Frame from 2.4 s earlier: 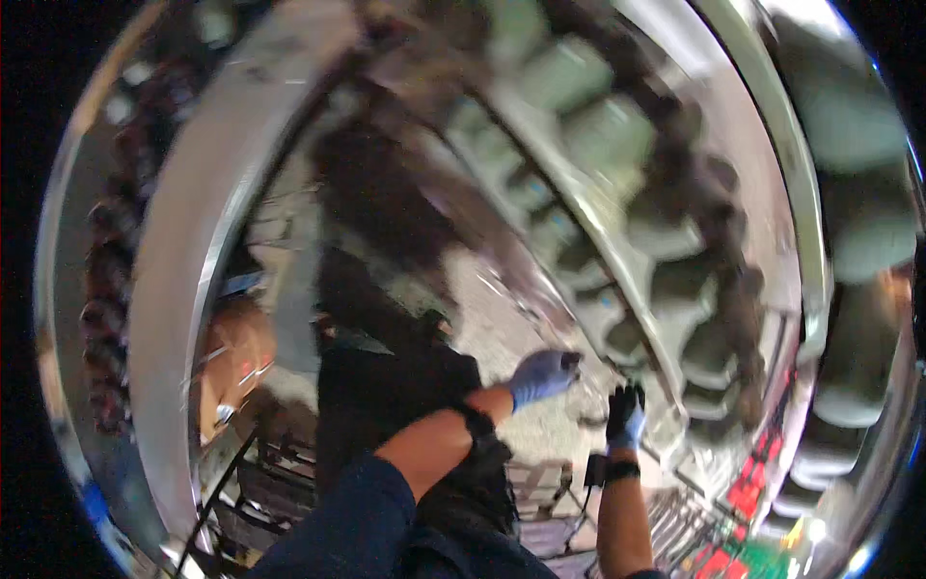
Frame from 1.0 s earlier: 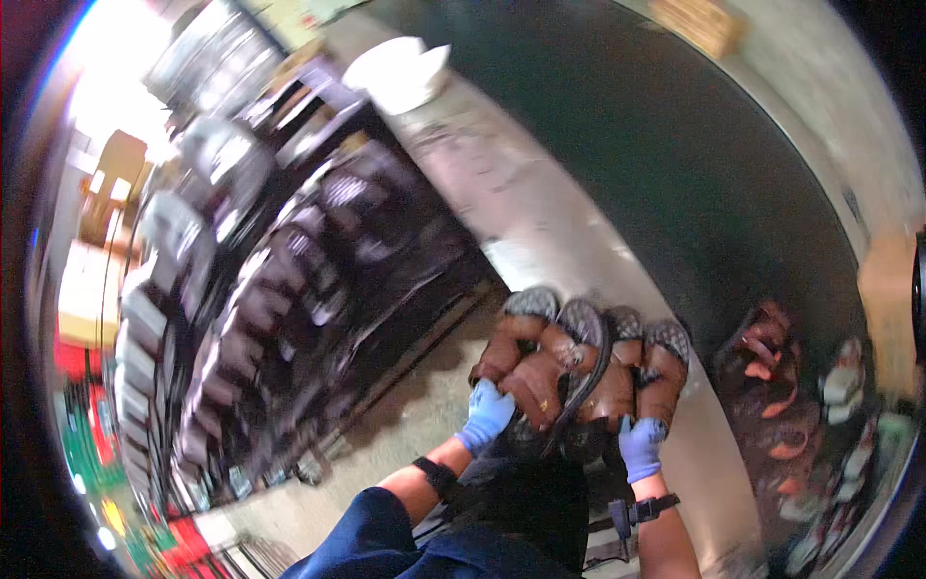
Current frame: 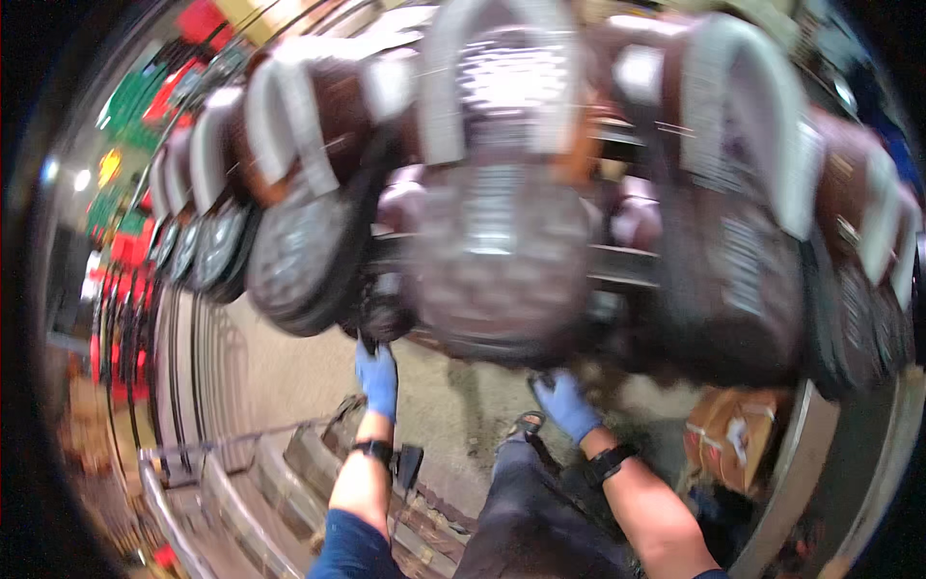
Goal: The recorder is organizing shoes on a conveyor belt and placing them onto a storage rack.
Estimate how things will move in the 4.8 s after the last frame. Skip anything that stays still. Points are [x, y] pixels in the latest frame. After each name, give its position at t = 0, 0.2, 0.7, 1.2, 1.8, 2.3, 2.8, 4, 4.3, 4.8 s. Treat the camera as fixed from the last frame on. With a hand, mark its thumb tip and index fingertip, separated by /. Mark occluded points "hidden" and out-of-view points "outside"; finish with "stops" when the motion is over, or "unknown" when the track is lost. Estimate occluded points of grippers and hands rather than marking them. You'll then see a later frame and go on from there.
pair of brown sandals: [795, 539] [795, 539] [795, 539] [792, 505] hidden hidden hidden hidden hidden hidden
pair of brown sandals: outside outside outside outside [728, 306] hidden hidden hidden hidden hidden
gray-green shoe last: hidden hidden [800, 576] [800, 576] [800, 576] [800, 576] [800, 576] outside outside outside
gray-green shoe last: hidden hidden outside outside outside outside outside outside outside [345, 533]
left hand: [409, 336]/[400, 324] [546, 433]/[545, 410] [781, 549]/[805, 522] [778, 509]/[778, 499] [573, 349]/[568, 341] [714, 485]/[723, 467] outside/[806, 570] [671, 578]/[674, 571] outside [350, 577]/[357, 571]
right hand: [553, 388]/[557, 379] [622, 477]/[628, 459] outside outside [689, 367]/[694, 364] [730, 521]/[737, 506] outside outside outside [336, 537]/[333, 539]

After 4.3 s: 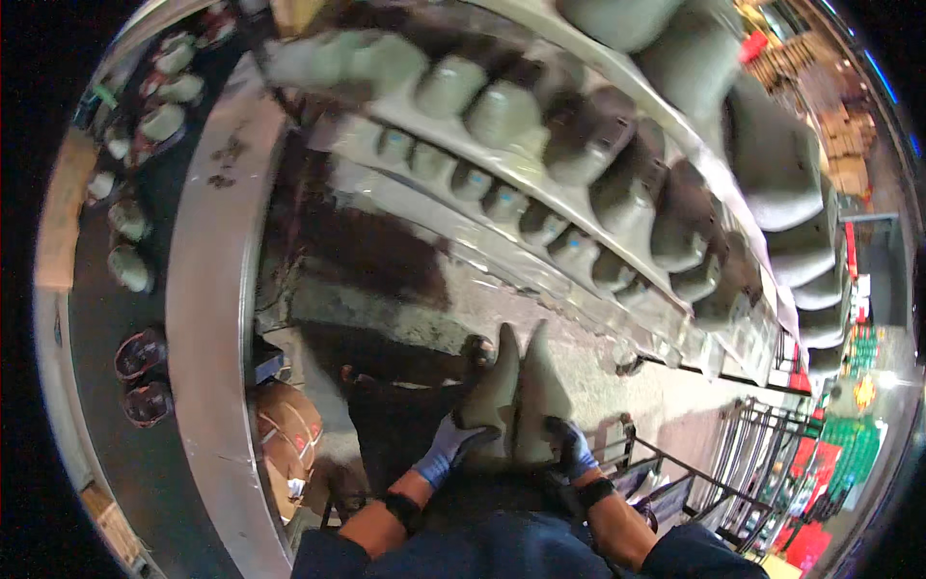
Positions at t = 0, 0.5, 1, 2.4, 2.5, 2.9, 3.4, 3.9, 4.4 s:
pair of brown sandals: [127, 243] [127, 243] [127, 243] [127, 243] [127, 243] [120, 266] [136, 312] [146, 326] [146, 326]
gray-green shoe last: [491, 402] [626, 305] hidden hidden hidden hidden hidden hidden hidden
gray-green shoe last: [541, 402] [656, 335] hidden hidden hidden hidden hidden hidden hidden
gray-green shoe last: [130, 268] [130, 268] [130, 268] [130, 268] [130, 268] [120, 296] [146, 355] [331, 330] [413, 190]
gray-green shoe last: [112, 233] [112, 233] [112, 233] [112, 233] [112, 233] [116, 261] [135, 303] [344, 300] [439, 193]
left hand: [484, 423]/[478, 402] [669, 321]/[657, 317] [286, 355]/[267, 351] [309, 550]/[304, 551] [292, 534]/[284, 534] [143, 288]/[120, 301] [173, 343]/[156, 361] [337, 345]/[343, 337] [428, 198]/[420, 184]
right hand: [542, 441]/[543, 417] [668, 345]/[670, 334] [553, 365]/[554, 351] [390, 338]/[387, 318] [367, 333]/[366, 314] [141, 262]/[131, 224] [173, 305]/[162, 261] [389, 333]/[386, 318] [451, 214]/[456, 204]

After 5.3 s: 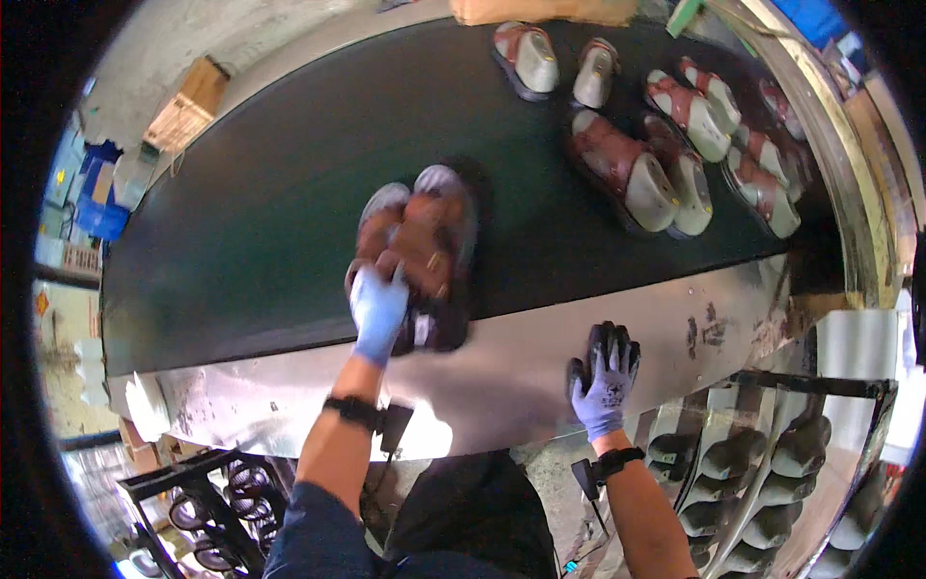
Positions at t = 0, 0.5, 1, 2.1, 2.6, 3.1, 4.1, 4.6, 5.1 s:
pair of brown sandals: [415, 253] [377, 501] hidden hidden hidden hidden hidden hidden hidden
pair of brown sandals: [554, 62] [554, 62] [554, 62] [452, 81] [364, 271] stops
pair of brown sandals: [637, 169] [637, 169] [637, 169] [637, 169] [637, 169] [612, 172] [566, 177] [507, 227] [459, 230]
gray-green shoe last: [535, 62] [535, 62] [535, 62] [427, 88] [503, 447] [631, 533] hidden hidden [661, 496]
gray-green shoe last: [593, 78] [593, 78] [593, 78] [475, 89] [558, 430] [628, 548] hidden hidden [652, 518]
gray-green shoe last: [648, 191] [648, 191] [648, 191] [648, 191] [648, 191] [612, 190] [536, 190] [499, 346] [575, 547]
gray-green shoe last: [690, 195] [690, 195] [690, 195] [690, 195] [690, 195] [668, 199] [624, 208] [557, 312] [596, 561]
left hand: [394, 281]/[378, 283] [357, 513]/[357, 509] [357, 485]/[366, 474] [444, 100]/[419, 74] [487, 486]/[484, 466] [634, 532]/[635, 527] [547, 189]/[521, 128] [508, 393]/[482, 351] [584, 539]/[583, 541]
right hand: [575, 363]/[597, 326] [614, 338]/[623, 310] [584, 358]/[595, 323] [472, 102]/[491, 65] [555, 488]/[559, 462] [620, 553]/[629, 546] [618, 208]/[648, 169] [555, 382]/[598, 331] [585, 573]/[590, 563]

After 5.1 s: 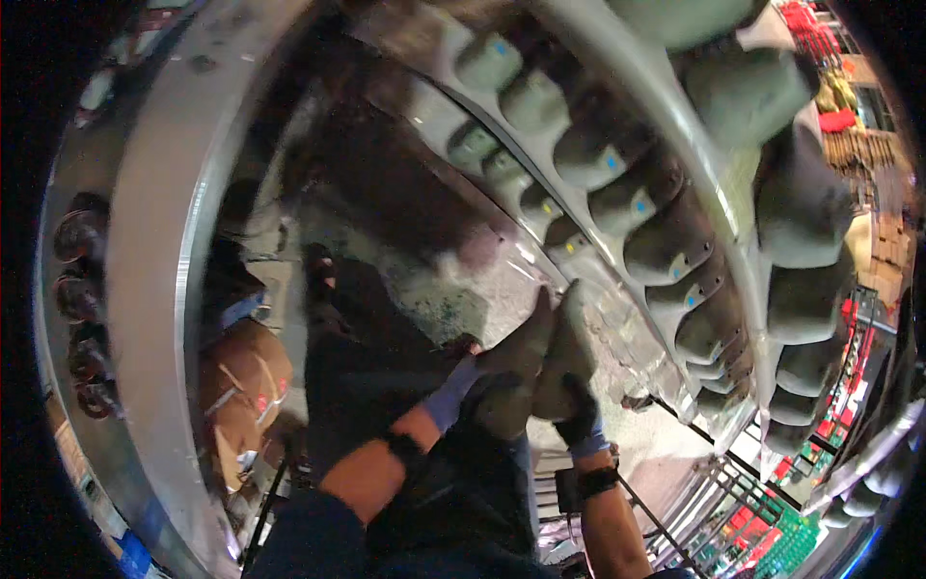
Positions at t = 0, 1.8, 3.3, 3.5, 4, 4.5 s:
pair of brown sandals: hidden [79, 151] hidden [127, 207] stops
gray-green shoe last: [514, 369] hidden [601, 237] stops
gray-green shoe last: [564, 359] hidden [617, 266] stops

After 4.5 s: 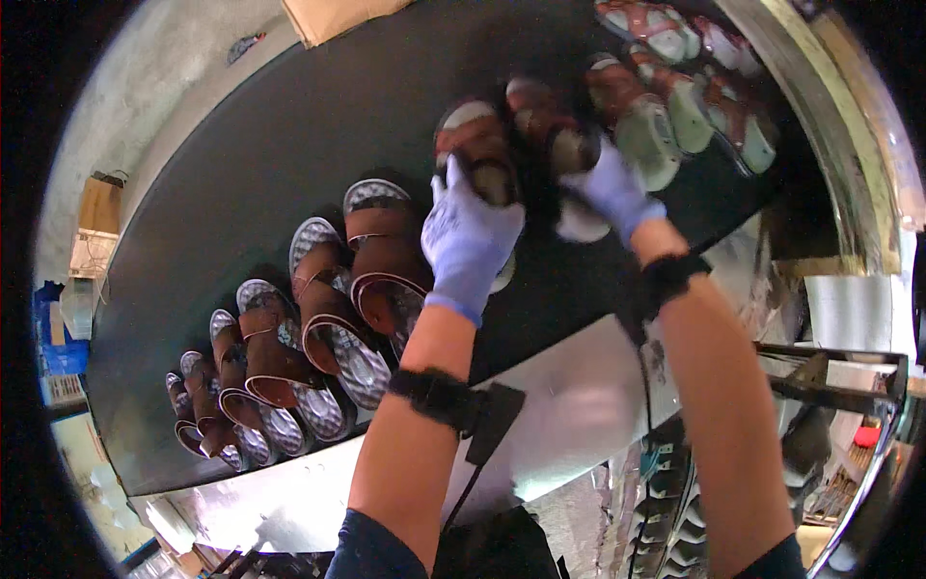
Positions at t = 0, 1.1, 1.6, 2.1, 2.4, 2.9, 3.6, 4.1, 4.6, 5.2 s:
pair of brown sandals: [200, 410] [200, 410] [200, 410] [200, 410] [203, 393] outside hidden hidden hidden hidden
pair of brown sandals: [268, 369] [268, 369] [268, 369] [268, 369] [259, 356] [410, 567] hidden hidden hidden hidden
pair of brown sandals: [362, 282] [362, 282] [362, 282] [362, 282] [362, 282] [362, 282] [362, 282] [362, 282] [338, 435] outside
pair of brown sandals: [514, 145] hidden hidden [457, 284] [457, 284] [457, 284] [457, 284] [457, 284] [434, 403] outside
gray-green shoe last: [492, 195] outside hidden hidden hidden hidden hidden hidden hidden hidden
gray-green shoe last: [574, 166] outside hidden hidden hidden hidden hidden hidden hidden hidden
left hand: [509, 213]/[453, 166] outside outside/[579, 577] [235, 447]/[205, 450] [197, 403]/[198, 400] outside outside [344, 454]/[285, 441] [341, 477]/[332, 476] outside
right hand: [563, 184]/[587, 133] outside [588, 576]/[590, 566] [332, 530]/[325, 481] [253, 367]/[266, 352] [421, 574]/[412, 566] outside [476, 422]/[487, 383] [443, 401]/[453, 381] outside

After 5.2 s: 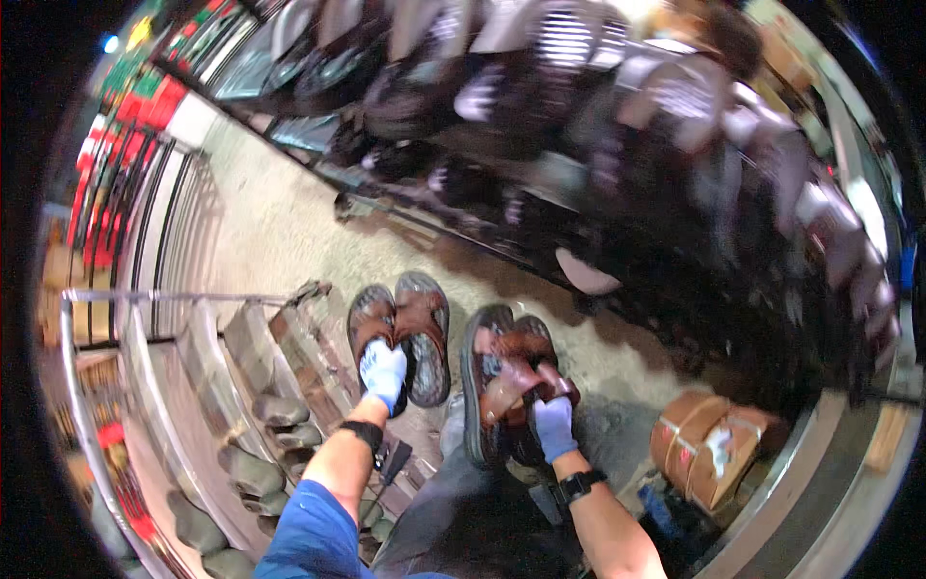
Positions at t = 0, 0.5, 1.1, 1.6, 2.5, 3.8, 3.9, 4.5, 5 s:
pair of brown sandals: outside outside outside outside outside outside outside [709, 578] [620, 361]
left hand: [403, 341]/[391, 341] [415, 236]/[413, 234] outside/[681, 576] outside outside outside outside [713, 572]/[721, 560] [628, 338]/[622, 334]
right hand: [537, 389]/[548, 375] [527, 283]/[535, 274] outside outside outside outside outside outside outside

